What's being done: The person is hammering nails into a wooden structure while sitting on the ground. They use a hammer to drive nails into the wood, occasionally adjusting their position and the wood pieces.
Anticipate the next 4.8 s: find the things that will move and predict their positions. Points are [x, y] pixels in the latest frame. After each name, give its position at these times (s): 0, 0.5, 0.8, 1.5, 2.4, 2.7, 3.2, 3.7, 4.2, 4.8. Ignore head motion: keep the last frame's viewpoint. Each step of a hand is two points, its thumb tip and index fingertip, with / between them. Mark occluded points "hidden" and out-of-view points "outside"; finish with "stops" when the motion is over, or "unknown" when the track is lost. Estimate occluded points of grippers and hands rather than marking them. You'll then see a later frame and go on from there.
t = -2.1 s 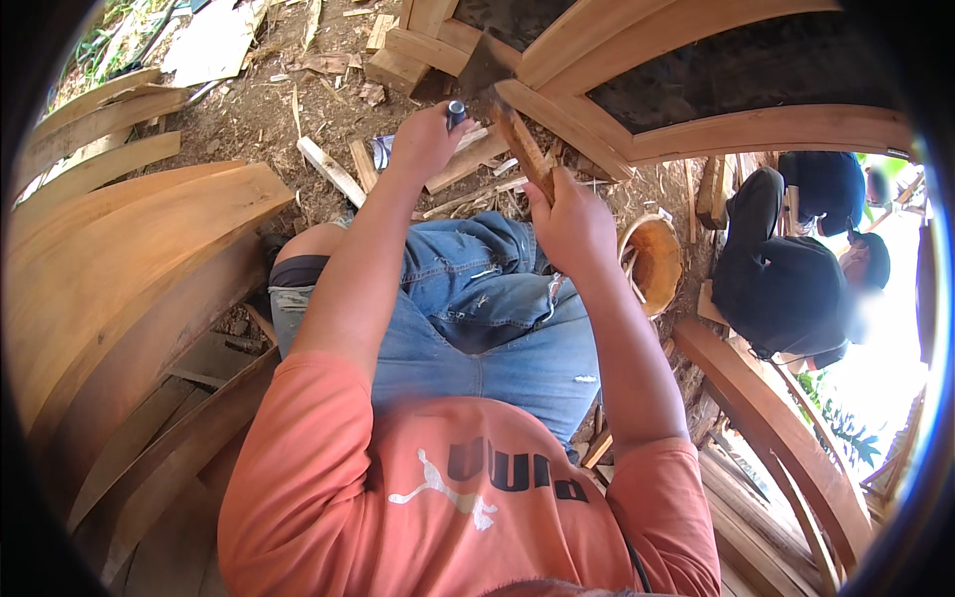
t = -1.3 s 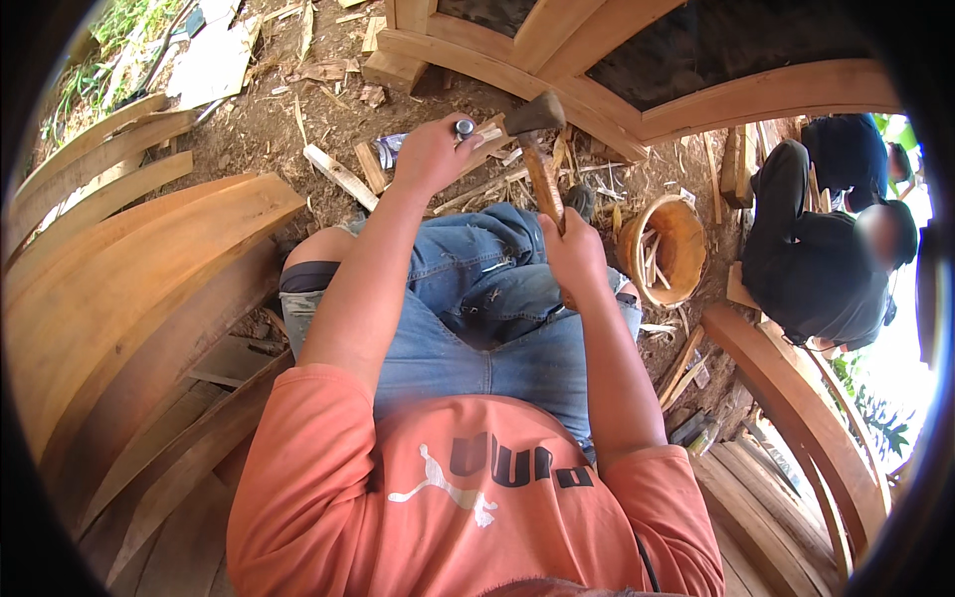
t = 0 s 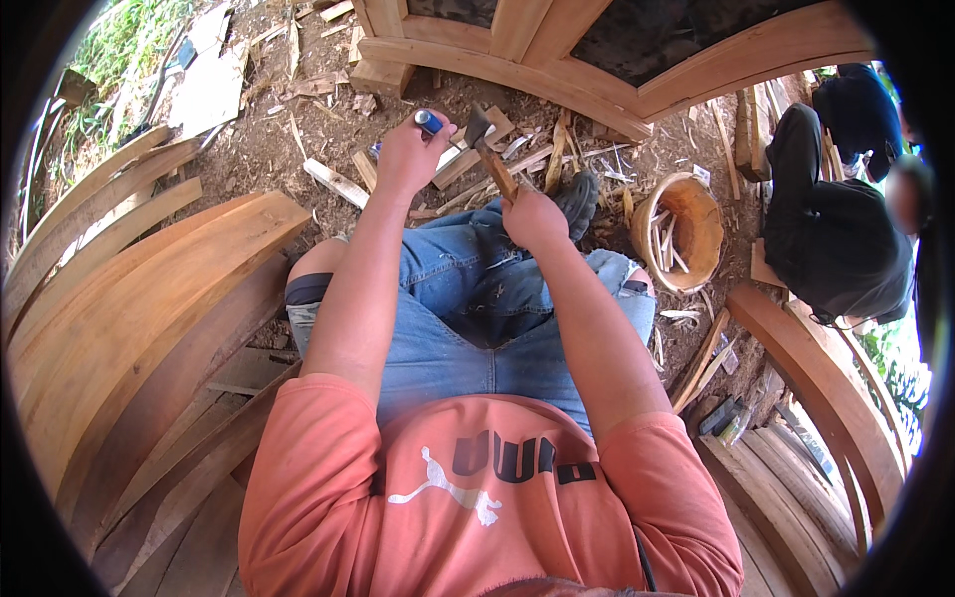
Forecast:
hatchet with wooden handle: [494, 163] [494, 160] [533, 128] [542, 156] [533, 161] [536, 171] [535, 170] [530, 162] [490, 142] [504, 146]
blue-handled chisel: [430, 124] [436, 123] [448, 130] [449, 128] [443, 126] [434, 127] [441, 133] [444, 133] [452, 128] [464, 129]
left hand: [453, 128]/[444, 127] [459, 130]/[449, 130] [469, 136]/[456, 131] [470, 133]/[456, 129] [465, 136]/[454, 133] [460, 134]/[448, 131] [465, 138]/[451, 135] [466, 140]/[451, 136] [470, 137]/[451, 135] [480, 138]/[461, 137]
right hand: [505, 201]/[520, 203] [507, 199]/[523, 203] [536, 183]/[558, 192] [549, 220]/[572, 224] [546, 228]/[570, 235] [550, 225]/[570, 236] [548, 228]/[569, 236] [545, 224]/[569, 231] [517, 202]/[545, 201] [526, 209]/[554, 208]

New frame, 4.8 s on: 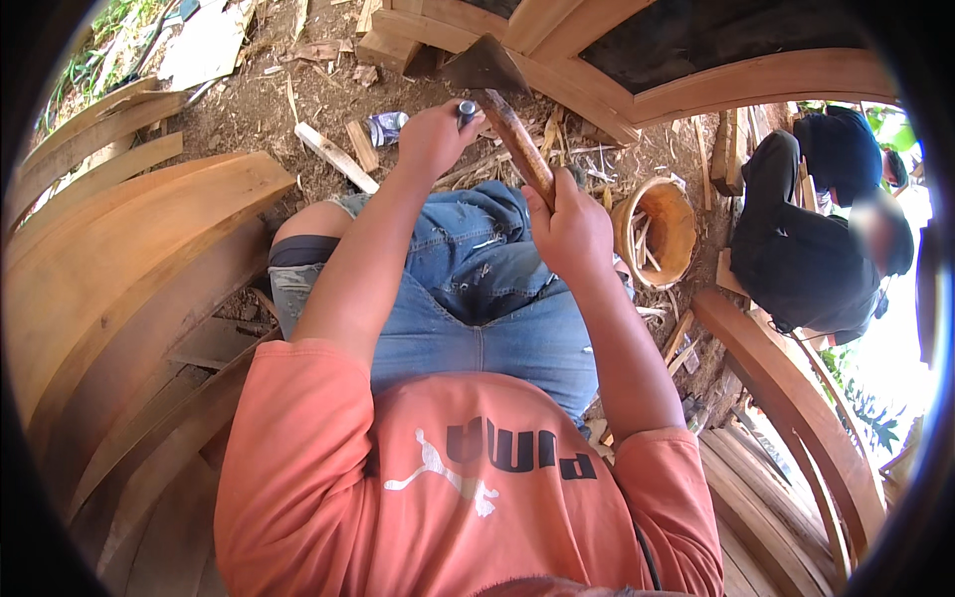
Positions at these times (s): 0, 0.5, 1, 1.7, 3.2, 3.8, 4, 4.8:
hatchet with wooden handle: [512, 131] [513, 144] [530, 158] [534, 145] [561, 152] [553, 168] stops
blue-handled chisel: [466, 113] [464, 120] [476, 120] [476, 119] [500, 122] [494, 132] [494, 123] [491, 136]
left hand: [481, 124]/[461, 121] [476, 124]/[457, 119] [490, 128]/[472, 119] [491, 122]/[477, 121] [497, 120]/[484, 113] [502, 142]/[490, 129] [498, 140]/[486, 126] [489, 134]/[478, 126]
right hand: [526, 193]/[551, 195] [532, 197]/[556, 196] [543, 210]/[564, 209] [545, 199]/[568, 190] [554, 199]/[577, 200] [562, 216]/[585, 212] [550, 212]/[573, 210] [548, 213]/[571, 213]

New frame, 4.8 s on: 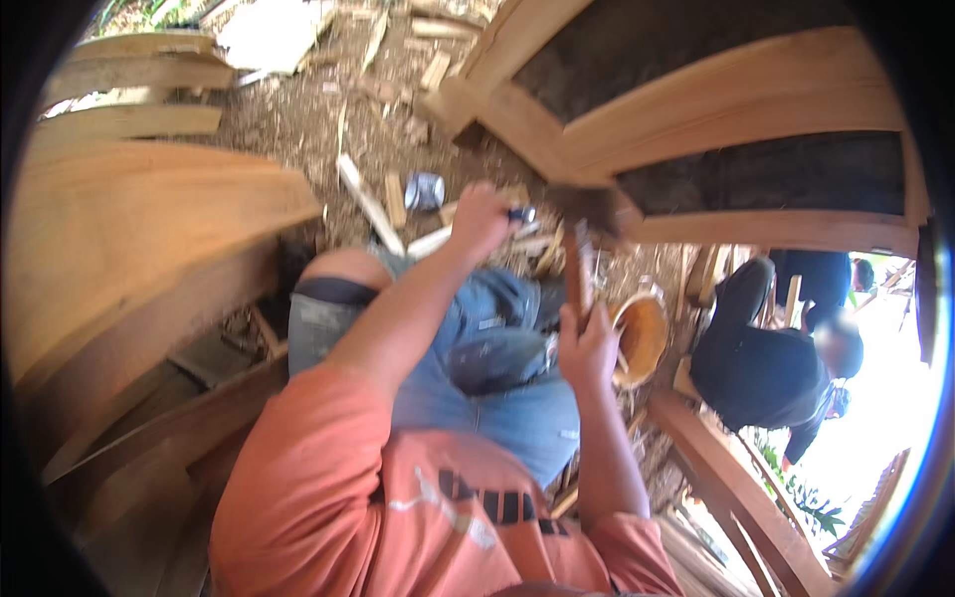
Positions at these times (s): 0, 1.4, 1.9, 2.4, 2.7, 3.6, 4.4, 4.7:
hatchet with wooden handle: [579, 264] [506, 226] [558, 250] [556, 265] [560, 268] [594, 250] [625, 256] [600, 261]
blue-handled chisel: [518, 215] [475, 160] [498, 205] [511, 211] [517, 209] stops
left hand: [517, 213]/[509, 203] [488, 176]/[477, 169] [502, 217]/[493, 204] [521, 220]/[511, 204] [521, 220]/[509, 207] [521, 215]/[513, 204] [524, 220]/[517, 207] [519, 227]/[513, 212]
right hand: [561, 305]/[577, 308] [512, 269]/[508, 268] [548, 305]/[561, 312] [552, 308]/[567, 316] [556, 309]/[570, 316] [570, 299]/[586, 305] [583, 295]/[591, 295] [573, 304]/[587, 306]

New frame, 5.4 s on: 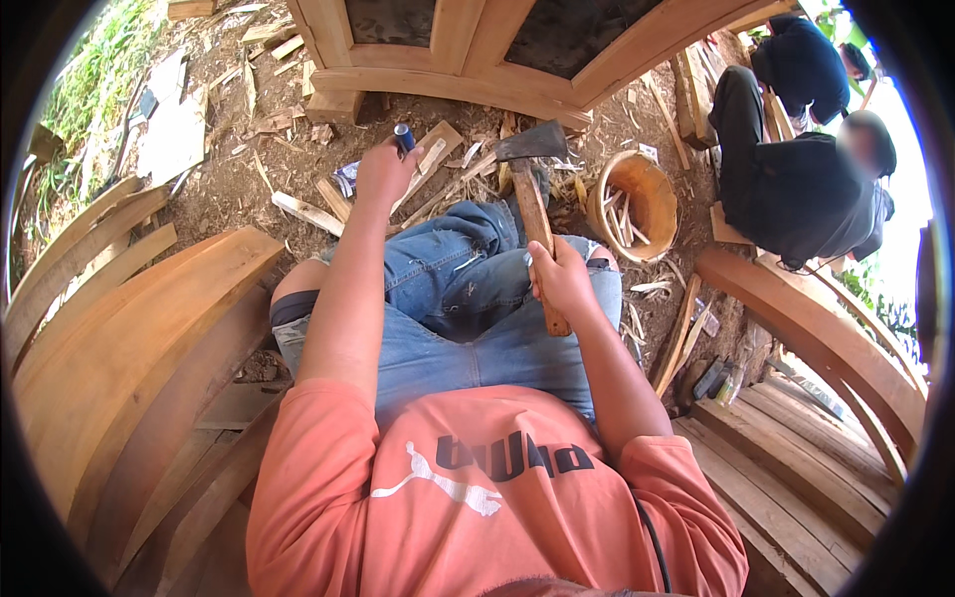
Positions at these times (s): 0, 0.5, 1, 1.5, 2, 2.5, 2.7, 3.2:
hatchet with wooden handle: [533, 206] [470, 176] [474, 155] [486, 152] [442, 172] [446, 169] [444, 169] [481, 159]
blue-handled chisel: [406, 140] [415, 156] [416, 152] [403, 149] [350, 129] [380, 146] [407, 162] [421, 163]
left hand: [420, 148]/[407, 148] [432, 164]/[417, 159] [431, 163]/[414, 160] [417, 156]/[403, 153] [365, 132]/[359, 135] [397, 150]/[388, 145] [424, 168]/[417, 158] [433, 172]/[427, 162]
right hand: [532, 242]/[530, 251] [495, 219]/[519, 222] [491, 209]/[513, 211] [492, 196]/[504, 204] [473, 208]/[467, 207] [474, 209]/[469, 209] [471, 209]/[467, 208] [491, 217]/[508, 216]

